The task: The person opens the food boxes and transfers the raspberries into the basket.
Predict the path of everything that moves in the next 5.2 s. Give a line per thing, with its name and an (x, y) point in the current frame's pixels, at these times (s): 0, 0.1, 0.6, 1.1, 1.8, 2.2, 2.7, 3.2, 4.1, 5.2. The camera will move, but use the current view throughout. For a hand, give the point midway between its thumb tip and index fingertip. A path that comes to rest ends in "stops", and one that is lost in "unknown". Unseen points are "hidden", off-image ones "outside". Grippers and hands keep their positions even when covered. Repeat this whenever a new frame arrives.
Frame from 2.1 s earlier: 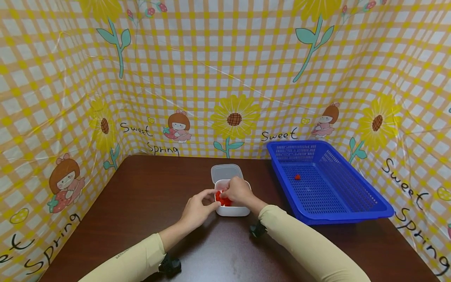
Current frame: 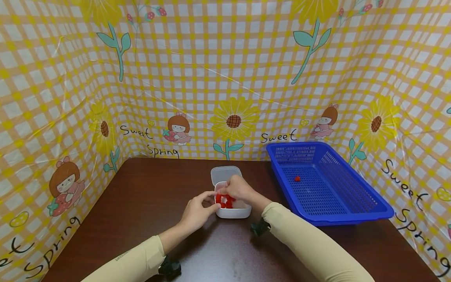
red raspberry: hidden (223, 193) (231, 181) (243, 168) (261, 159) (278, 157) (296, 163) (303, 170) (295, 183) (295, 183)
right hand: (235, 194) (236, 192) (241, 179) (255, 169) (274, 160) (291, 156) (309, 161) (315, 167) (294, 158) (268, 160)

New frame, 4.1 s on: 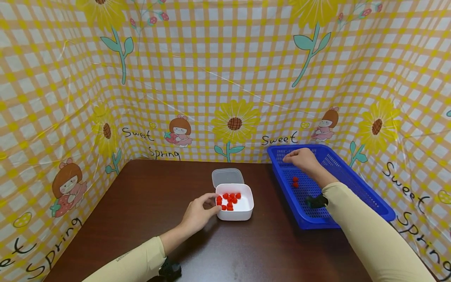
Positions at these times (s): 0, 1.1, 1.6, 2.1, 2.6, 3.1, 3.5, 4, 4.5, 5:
right hand: (294, 160) (269, 162) (259, 168) (246, 177) (236, 185) (233, 190) (233, 193) (231, 195) stops

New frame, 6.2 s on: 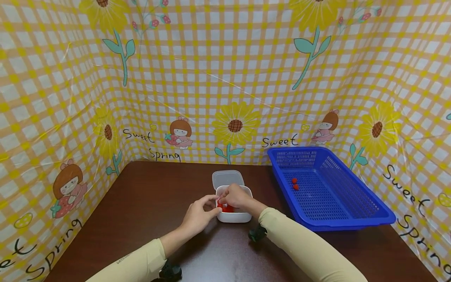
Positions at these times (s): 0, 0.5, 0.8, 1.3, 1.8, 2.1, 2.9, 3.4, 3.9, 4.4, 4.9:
red raspberry: (220, 201) (220, 201) (221, 198) (224, 191) (232, 181) (238, 177) (256, 166) (270, 161) (282, 162) (289, 165) (294, 169)
right hand: (231, 201) (232, 199) (232, 196) (237, 190) (244, 181) (249, 177) (268, 165) (281, 160) (293, 161) (299, 164) (305, 168)

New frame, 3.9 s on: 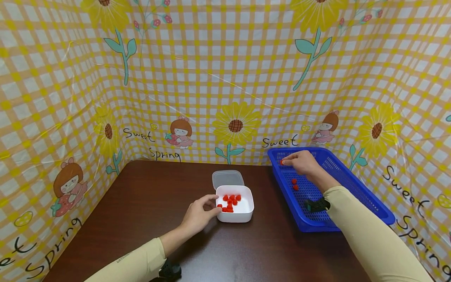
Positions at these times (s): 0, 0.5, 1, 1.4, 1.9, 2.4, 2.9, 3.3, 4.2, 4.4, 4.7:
red raspberry: (283, 162) (289, 165) (294, 169) hidden hidden hidden hidden hidden hidden hidden hidden
right hand: (293, 162) (299, 164) (305, 168) (299, 166) (280, 163) (265, 169) (254, 178) (246, 187) (237, 194) stops

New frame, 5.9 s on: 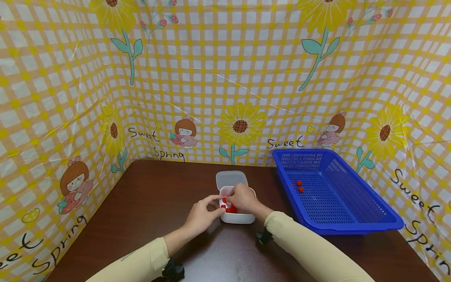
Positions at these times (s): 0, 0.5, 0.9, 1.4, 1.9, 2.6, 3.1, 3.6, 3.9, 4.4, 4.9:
red raspberry: (225, 200) (224, 201) (223, 202) (223, 202) (223, 202) (223, 202) (224, 198) (228, 191) (233, 186) (248, 175) (266, 167)
right hand: (241, 200) (240, 201) (237, 201) (238, 202) (238, 202) (238, 202) (238, 197) (242, 190) (247, 185) (262, 175) (281, 166)

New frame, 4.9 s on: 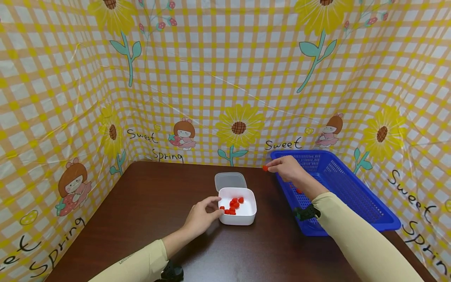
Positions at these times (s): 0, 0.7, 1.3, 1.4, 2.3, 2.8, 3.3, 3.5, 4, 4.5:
red raspberry: (265, 168) (284, 167) (297, 169) (299, 170) (295, 190) stops
right hand: (279, 168) (296, 166) (311, 169) (313, 170) (308, 170) (288, 168) (272, 174) (266, 178) (257, 188) (253, 196)

